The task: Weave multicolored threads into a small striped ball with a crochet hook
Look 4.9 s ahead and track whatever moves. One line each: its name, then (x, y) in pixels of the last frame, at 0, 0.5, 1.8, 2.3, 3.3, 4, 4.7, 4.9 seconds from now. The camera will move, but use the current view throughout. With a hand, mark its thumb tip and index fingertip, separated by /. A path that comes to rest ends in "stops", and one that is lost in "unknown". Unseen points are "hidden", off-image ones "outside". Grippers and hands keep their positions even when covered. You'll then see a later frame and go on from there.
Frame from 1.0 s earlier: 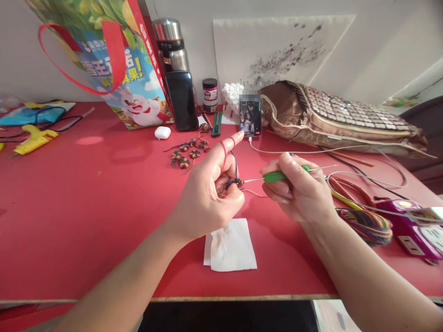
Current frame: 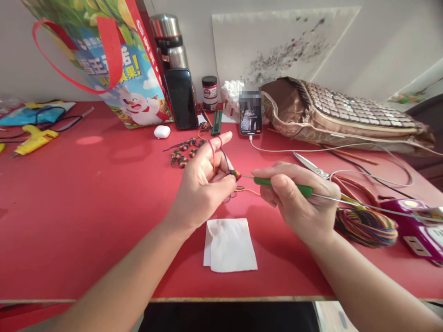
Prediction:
green-handled crochet hook: (282, 186) (266, 208) (296, 172) (285, 182) (271, 177) (265, 171) (267, 169) (269, 166)
small striped crochet ball with multicolored thread: (234, 175) (244, 170) (245, 175) (252, 185) (242, 174) (239, 168) (243, 167) (244, 163)
left hand: (245, 177)/(235, 135) (249, 167)/(235, 128) (248, 172)/(245, 131) (259, 179)/(253, 132) (247, 169)/(235, 127) (249, 167)/(232, 138) (248, 170)/(235, 133) (252, 170)/(236, 134)
right hand: (267, 176)/(251, 180) (243, 191)/(234, 175) (286, 153)/(274, 168) (283, 166)/(264, 172) (269, 166)/(252, 164) (262, 161)/(249, 161) (266, 153)/(251, 159) (268, 153)/(254, 154)

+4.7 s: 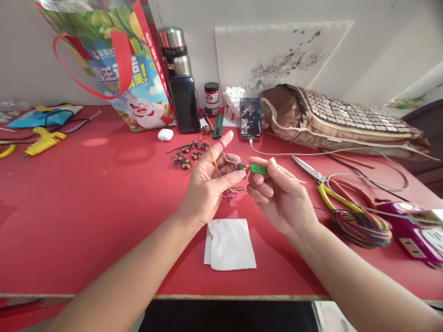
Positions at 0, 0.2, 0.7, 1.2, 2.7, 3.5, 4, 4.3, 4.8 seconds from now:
green-handled crochet hook: (265, 171) (267, 168) (266, 172) (265, 179) (281, 174) (293, 175) (299, 175) (296, 176) (295, 179)
small striped crochet ball with multicolored thread: (243, 168) (244, 165) (242, 168) (242, 168) (238, 165) (239, 173) (246, 176) (242, 179) (240, 181)
left hand: (248, 171)/(236, 136) (251, 171)/(237, 137) (248, 167)/(229, 131) (253, 172)/(215, 125) (245, 169)/(218, 118) (251, 176)/(232, 122) (253, 175)/(239, 127) (250, 176)/(237, 127) (245, 178)/(241, 137)
right hand: (264, 156)/(250, 161) (266, 155)/(254, 156) (261, 161)/(251, 160) (258, 175)/(247, 161) (280, 168)/(267, 160) (290, 166)/(276, 164) (298, 163)/(281, 166) (292, 165)/(278, 166) (287, 168)/(279, 168)

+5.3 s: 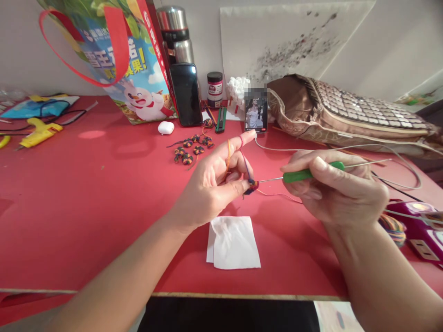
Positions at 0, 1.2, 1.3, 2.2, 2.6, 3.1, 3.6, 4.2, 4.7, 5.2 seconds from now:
green-handled crochet hook: (312, 172) (275, 166) (272, 168) (269, 166) (276, 167) (273, 168) (274, 169) (276, 168) (270, 173) (268, 178)
small striped crochet ball with multicolored thread: (251, 185) (247, 161) (246, 165) (241, 161) (241, 161) (242, 162) (242, 162) (244, 163) (244, 165) (242, 166)
left hand: (261, 183)/(262, 136) (252, 161)/(238, 126) (250, 159)/(236, 127) (252, 163)/(235, 131) (248, 160)/(234, 130) (251, 161)/(233, 129) (249, 162)/(235, 130) (247, 158)/(237, 124) (248, 161)/(224, 126) (247, 163)/(232, 123)
right hand: (307, 159)/(293, 167) (273, 158)/(262, 153) (270, 160)/(258, 155) (269, 159)/(258, 154) (270, 161)/(261, 156) (269, 165)/(259, 155) (268, 166)/(259, 155) (269, 162)/(260, 154) (266, 168)/(253, 157) (259, 175)/(247, 160)

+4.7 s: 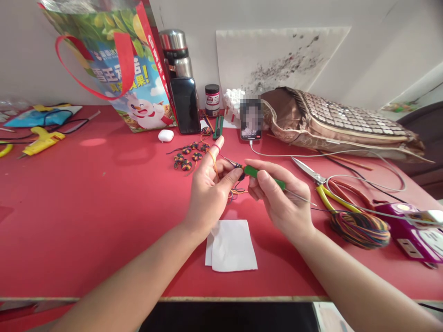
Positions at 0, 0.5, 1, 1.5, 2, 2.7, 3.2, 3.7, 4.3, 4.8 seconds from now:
green-handled crochet hook: (264, 177) (262, 182) (260, 185) (262, 178) (263, 178) (257, 188) (264, 180) (266, 181) stops
small striped crochet ball with multicolored thread: (240, 171) (238, 171) (240, 168) (238, 168) (238, 167) (239, 170) (236, 166) (234, 167) (231, 165) (228, 163)
left hand: (243, 167)/(221, 135) (243, 168)/(229, 132) (251, 168)/(228, 130) (241, 165)/(225, 133) (244, 164)/(234, 133) (252, 168)/(223, 128) (239, 163)/(228, 127) (238, 162)/(224, 128) (235, 159)/(219, 122) (233, 159)/(223, 124)
right hand: (260, 173)/(248, 163) (254, 179)/(243, 166) (254, 186)/(241, 163) (260, 176)/(247, 162) (262, 176)/(246, 163) (251, 188)/(239, 165) (261, 180)/(247, 162) (263, 180)/(250, 162) (261, 183)/(251, 163) (258, 184)/(247, 163)

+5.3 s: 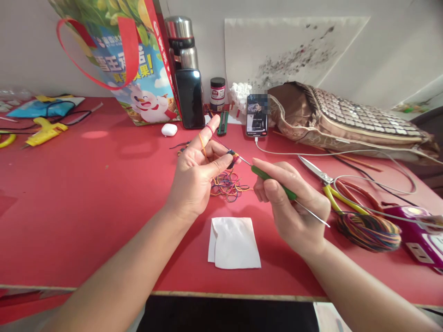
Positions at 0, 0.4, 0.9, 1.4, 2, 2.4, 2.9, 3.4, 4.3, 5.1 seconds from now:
green-handled crochet hook: (273, 183) (275, 182) (279, 181) (275, 189) (277, 187) (276, 187) (275, 186) (273, 187) (280, 187) (286, 182)
small striped crochet ball with multicolored thread: (233, 159) (244, 162) (248, 169) (249, 169) (241, 162) (237, 160) (234, 158) (232, 158) (225, 161) (229, 161)
left hand: (239, 152)/(228, 118) (250, 159)/(225, 115) (255, 165)/(228, 115) (262, 164)/(230, 117) (246, 155)/(228, 116) (240, 154)/(229, 119) (236, 153)/(227, 112) (232, 152)/(228, 117) (230, 159)/(237, 131) (234, 159)/(236, 160)
right hand: (264, 183)/(254, 159) (268, 183)/(259, 157) (275, 179)/(262, 159) (266, 192)/(258, 160) (268, 188)/(259, 161) (267, 189)/(257, 162) (265, 188)/(255, 162) (260, 189)/(249, 162) (269, 187)/(250, 172) (279, 182)/(263, 168)

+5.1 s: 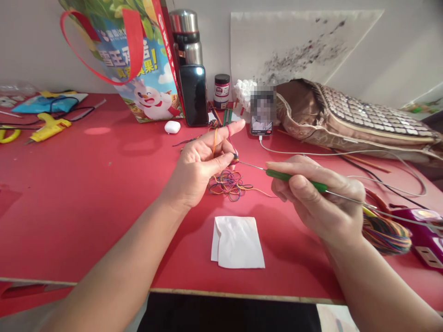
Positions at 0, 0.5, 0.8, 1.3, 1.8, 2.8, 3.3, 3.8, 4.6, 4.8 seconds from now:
green-handled crochet hook: (296, 181) (296, 182) (297, 170) (292, 164) (292, 165) (271, 183) (283, 181) (301, 185) (314, 193) (310, 182)
small striped crochet ball with multicolored thread: (235, 159) (234, 161) (245, 159) (251, 162) (253, 166) (249, 168) (242, 166) (234, 170) (237, 191) (244, 186)
left hand: (240, 156)/(243, 158) (240, 160)/(247, 143) (257, 159)/(256, 132) (257, 156)/(257, 129) (264, 166)/(256, 131) (263, 172)/(244, 123) (256, 168)/(252, 132) (241, 177)/(261, 141) (236, 198)/(276, 186) (249, 196)/(276, 170)
right hand: (287, 181)/(271, 166) (286, 181)/(271, 167) (297, 164)/(278, 162) (297, 154)/(278, 151) (295, 154)/(278, 151) (263, 181)/(250, 161) (281, 180)/(266, 158) (295, 182)/(276, 165) (311, 193)/(288, 187) (315, 179)/(289, 175)

